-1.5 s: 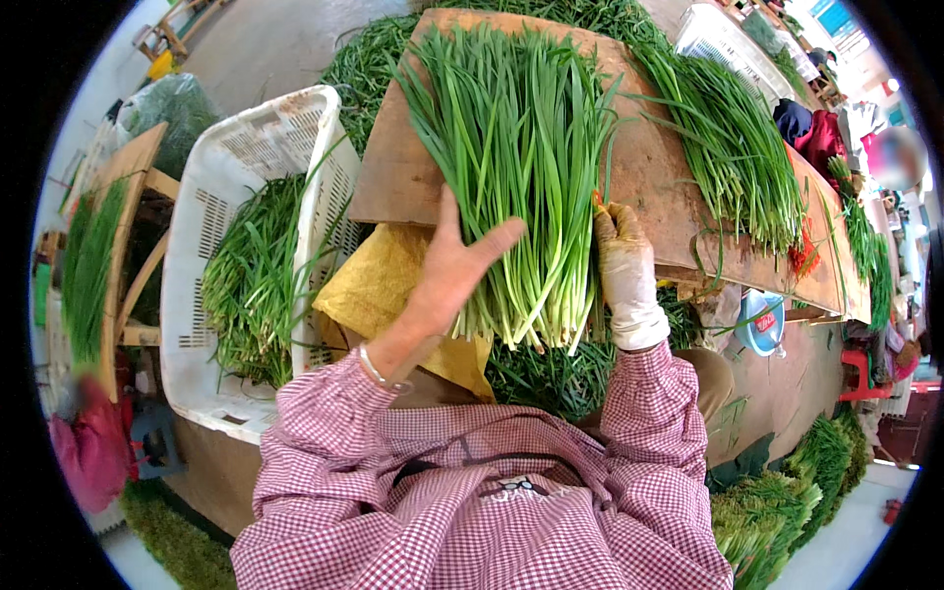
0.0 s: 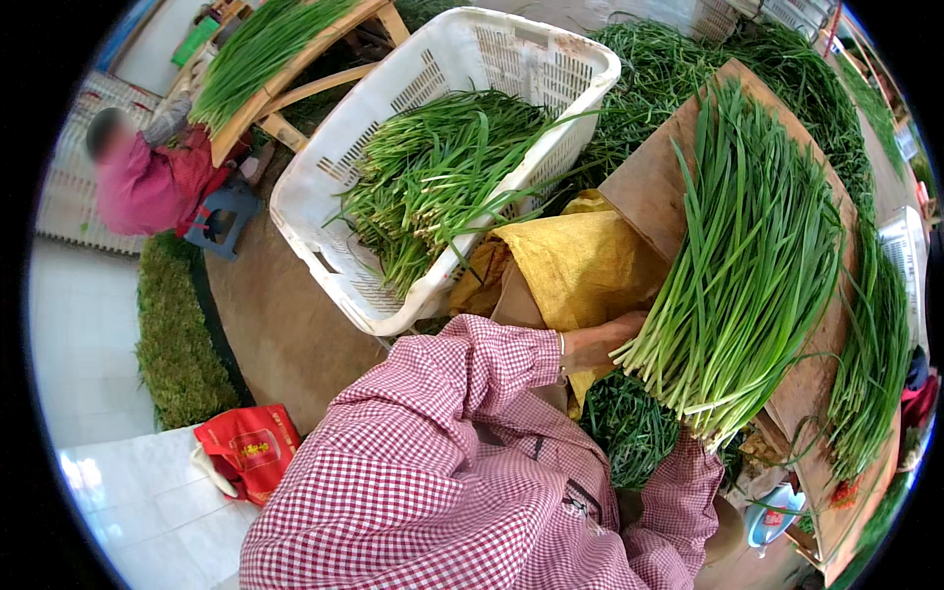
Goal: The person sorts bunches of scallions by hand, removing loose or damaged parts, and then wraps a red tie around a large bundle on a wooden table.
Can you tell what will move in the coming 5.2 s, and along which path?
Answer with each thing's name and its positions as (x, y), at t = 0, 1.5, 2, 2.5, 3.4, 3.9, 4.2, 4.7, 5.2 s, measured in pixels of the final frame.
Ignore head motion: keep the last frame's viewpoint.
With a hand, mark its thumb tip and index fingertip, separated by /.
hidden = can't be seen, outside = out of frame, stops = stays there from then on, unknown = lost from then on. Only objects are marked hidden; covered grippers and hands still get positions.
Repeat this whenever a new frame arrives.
large bundle of scallions: (742, 273) (761, 251) (758, 229) (761, 220) (780, 230) (778, 236) (779, 241) (772, 233) (767, 225)
red tie: hidden hidden hidden hidden (729, 241) (715, 238) (709, 218) (699, 189) (737, 255)
left hand: (669, 331)/(677, 319) (769, 249)/(735, 227) (748, 196)/(712, 181) (718, 172)/(702, 153) (722, 251)/(716, 213) (703, 277)/(693, 192) (697, 275)/(702, 231) (698, 266)/(692, 181) (695, 264)/(694, 187)
right hand: (680, 380)/(676, 375) (782, 280)/(763, 306) (703, 230)/(687, 255) (695, 224)/(684, 251) (741, 133)/(723, 171) (713, 133)/(703, 169) (696, 170)/(682, 177) (732, 262)/(737, 250) (741, 260)/(749, 262)

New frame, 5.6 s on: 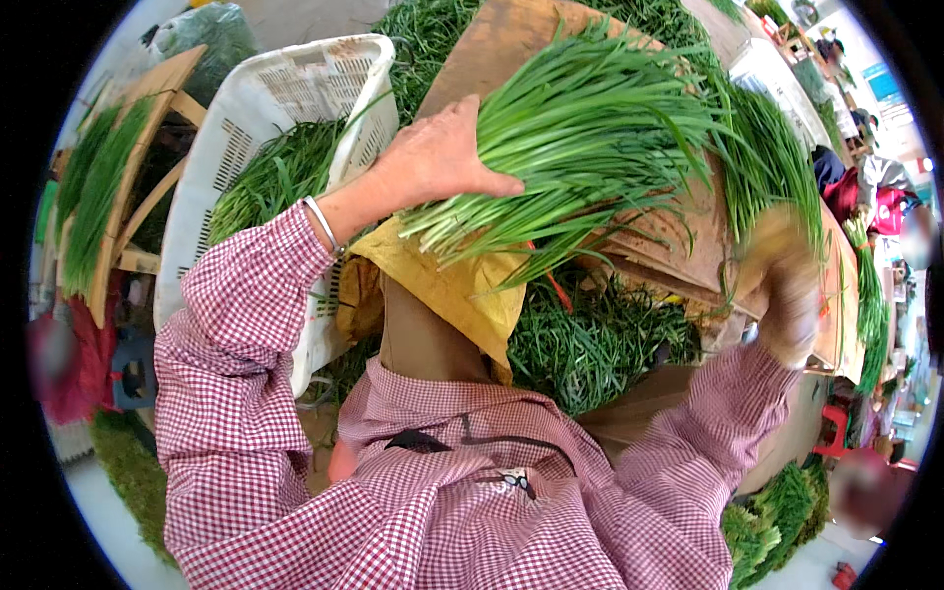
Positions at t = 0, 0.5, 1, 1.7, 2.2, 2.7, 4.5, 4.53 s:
large bundle of scallions: (558, 145) (575, 153) (571, 143) (598, 119) (581, 119) (586, 104) (536, 143) (536, 143)
red tie: (555, 285) (549, 273) (583, 297) (565, 209) (533, 154) (524, 100) (477, 118) (476, 118)
left hand: (511, 185)/(468, 117) (523, 181)/(490, 105) (524, 185)/(490, 113) (532, 208)/(483, 117) (527, 197)/(486, 114) (535, 199)/(489, 106) (497, 113)/(497, 107) (497, 113)/(495, 107)
right hand: (782, 238)/(757, 232) (550, 296)/(555, 274) (573, 214)/(554, 247) (513, 134)/(514, 168) (586, 196)/(591, 159) (530, 148)/(534, 137) (500, 123)/(514, 128) (500, 123)/(514, 128)

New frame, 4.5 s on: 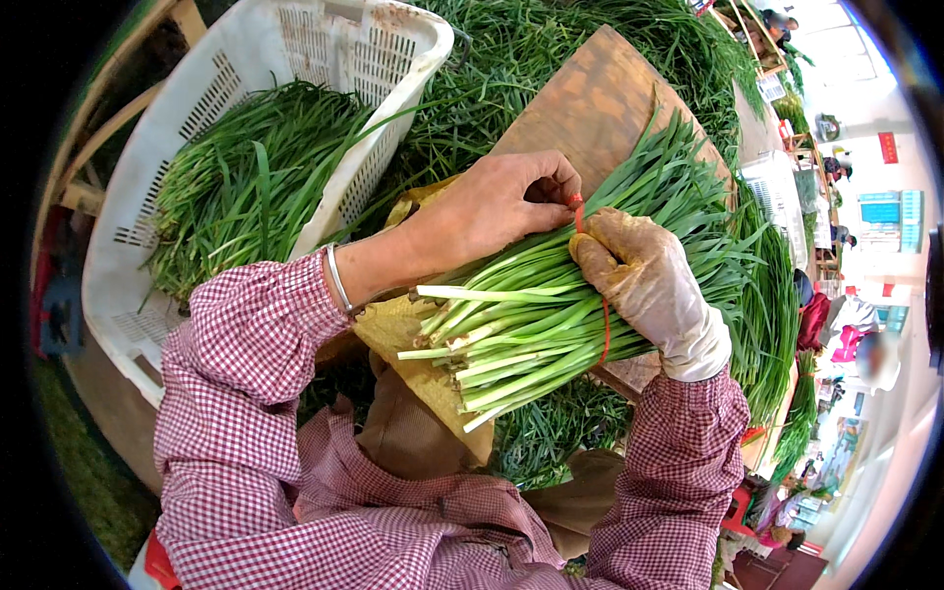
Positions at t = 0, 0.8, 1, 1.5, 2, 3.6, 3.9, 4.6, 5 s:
large bundle of scallions: (605, 280) (598, 279) (595, 278) (613, 271) (659, 271) (644, 268) (644, 344) (624, 333) (720, 376)
red tie: (593, 280) (594, 276) (594, 278) (603, 320) (591, 261) (555, 266) (613, 371) (576, 394) (657, 435)
left hand: (569, 216)/(566, 203) (568, 224)/(573, 190) (567, 227)/(581, 191) (573, 221)/(574, 205) (620, 221)/(606, 192) (557, 272)/(526, 177) (582, 403)/(555, 342) (560, 416)/(544, 358) (646, 465)/(635, 377)
right hand: (578, 244)/(585, 248) (577, 241)/(585, 243) (576, 233)/(583, 238) (573, 233)/(585, 220) (567, 294)/(585, 246) (578, 370)/(549, 345) (622, 410)/(569, 350) (591, 445)/(581, 371) (659, 486)/(692, 395)

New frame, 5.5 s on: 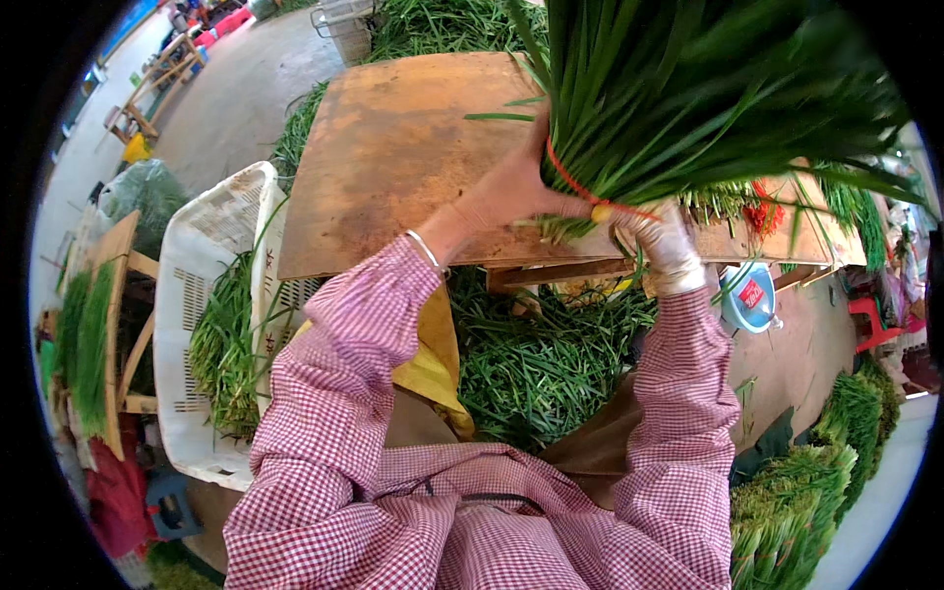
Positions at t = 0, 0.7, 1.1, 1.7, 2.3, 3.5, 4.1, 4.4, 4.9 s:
large bundle of scallions: (664, 103) (642, 130) (639, 126) (666, 131) (677, 109) (649, 79) (328, 84) (419, 197) (451, 190)
red tie: (578, 187) (578, 190) (573, 183) (569, 196) (592, 204) (592, 168) (516, 191) (495, 198) (498, 205)
left hand: (590, 221)/(552, 101) (551, 238)/(555, 157) (580, 215)/(555, 120) (581, 222)/(558, 125) (724, 49)/outside unknown
right hand: (596, 211)/(610, 169) (585, 217)/(595, 186) (581, 215)/(602, 183) (604, 215)/(597, 206) (713, 48)/(734, 18) outside (301, 51)/(314, 14) (309, 223)/(315, 212) (623, 236)/(619, 221)

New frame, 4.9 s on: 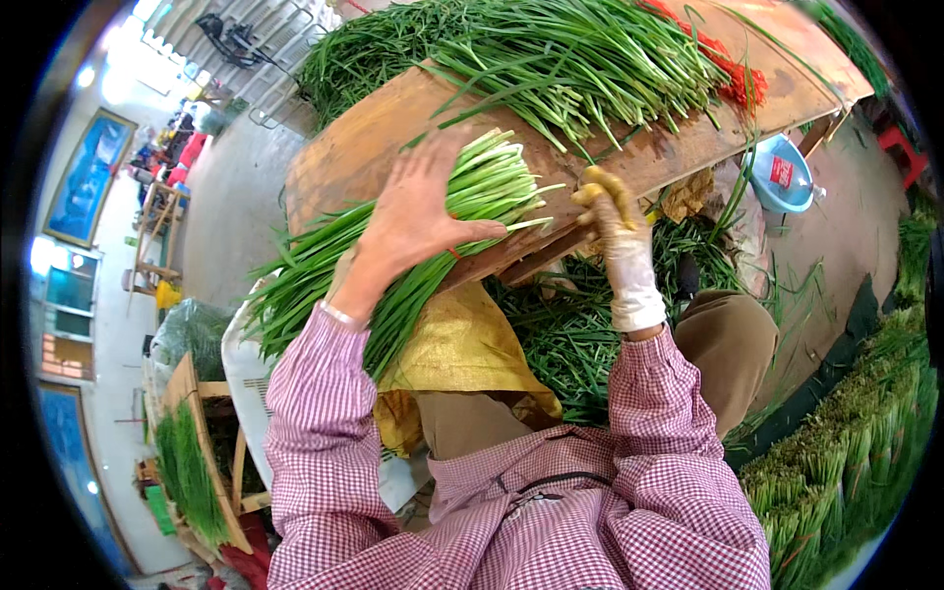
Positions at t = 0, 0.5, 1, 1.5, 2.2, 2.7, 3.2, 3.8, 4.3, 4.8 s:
large bundle of scallions: (398, 236) (408, 238) (398, 240) (407, 243) (425, 228) (427, 225) (419, 227) (417, 236) (396, 247) (380, 263)
red tie: (466, 215) (463, 228) (461, 225) (469, 214) hidden hidden hidden (462, 251) (459, 216) (456, 211)
single scallion stalk: (540, 190) (547, 196) (570, 157) hidden hidden hidden hidden hidden hidden hidden
thin yellowish scallion stalk: hidden hidden hidden hidden (525, 185) (526, 179) (542, 164) (892, 144) hidden hidden
left hand: (497, 227)/(460, 130) (507, 231)/(484, 140) (503, 233)/(480, 143) (502, 242)/(484, 140) (501, 224)/(491, 137) (498, 222)/(491, 141) (502, 221)/(493, 142) (506, 212)/(494, 132) (464, 254)/(436, 156) (468, 247)/(432, 159)
right hand: (587, 193)/(582, 177) (557, 204)/(558, 197) (669, 133)/(652, 127) (666, 69)/(675, 40) (532, 189)/(537, 192) (537, 181)/(537, 177) (562, 165)/(566, 162) (904, 207)/(902, 202) (574, 100)/(541, 99) (519, 173)/(515, 150)

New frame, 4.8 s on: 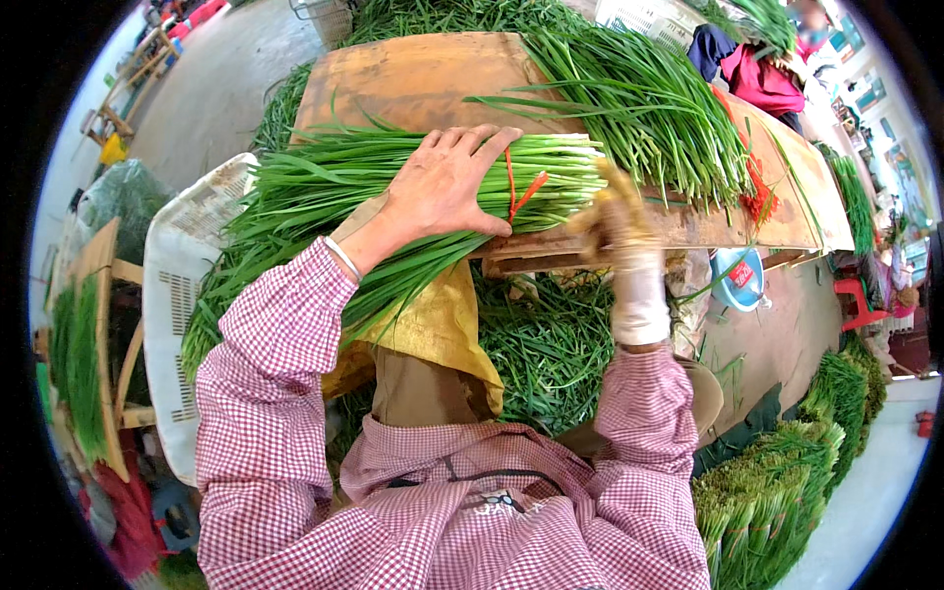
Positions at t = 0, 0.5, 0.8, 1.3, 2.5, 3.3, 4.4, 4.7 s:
large bundle of scallions: (406, 199) (405, 183) (409, 174) (405, 187) (400, 190) (397, 196) (420, 193) (415, 192)
red tie: (512, 186) (510, 179) (510, 193) (512, 192) (516, 192) (509, 184) (515, 210) (511, 201)
left hand: (503, 224)/(517, 128) (482, 222)/(520, 136) (496, 202)/(523, 131) (518, 214)/(525, 132) (506, 211)/(525, 132) (515, 221)/(515, 152) (511, 243)/(515, 150) (511, 237)/(521, 142)
right hand: (607, 188)/(600, 164) (524, 194)/(502, 214) (493, 219)/(493, 228) (510, 231)/(500, 247) (510, 223)/(503, 239) (527, 195)/(517, 215) (583, 147)/(582, 148) (584, 145)/(589, 139)

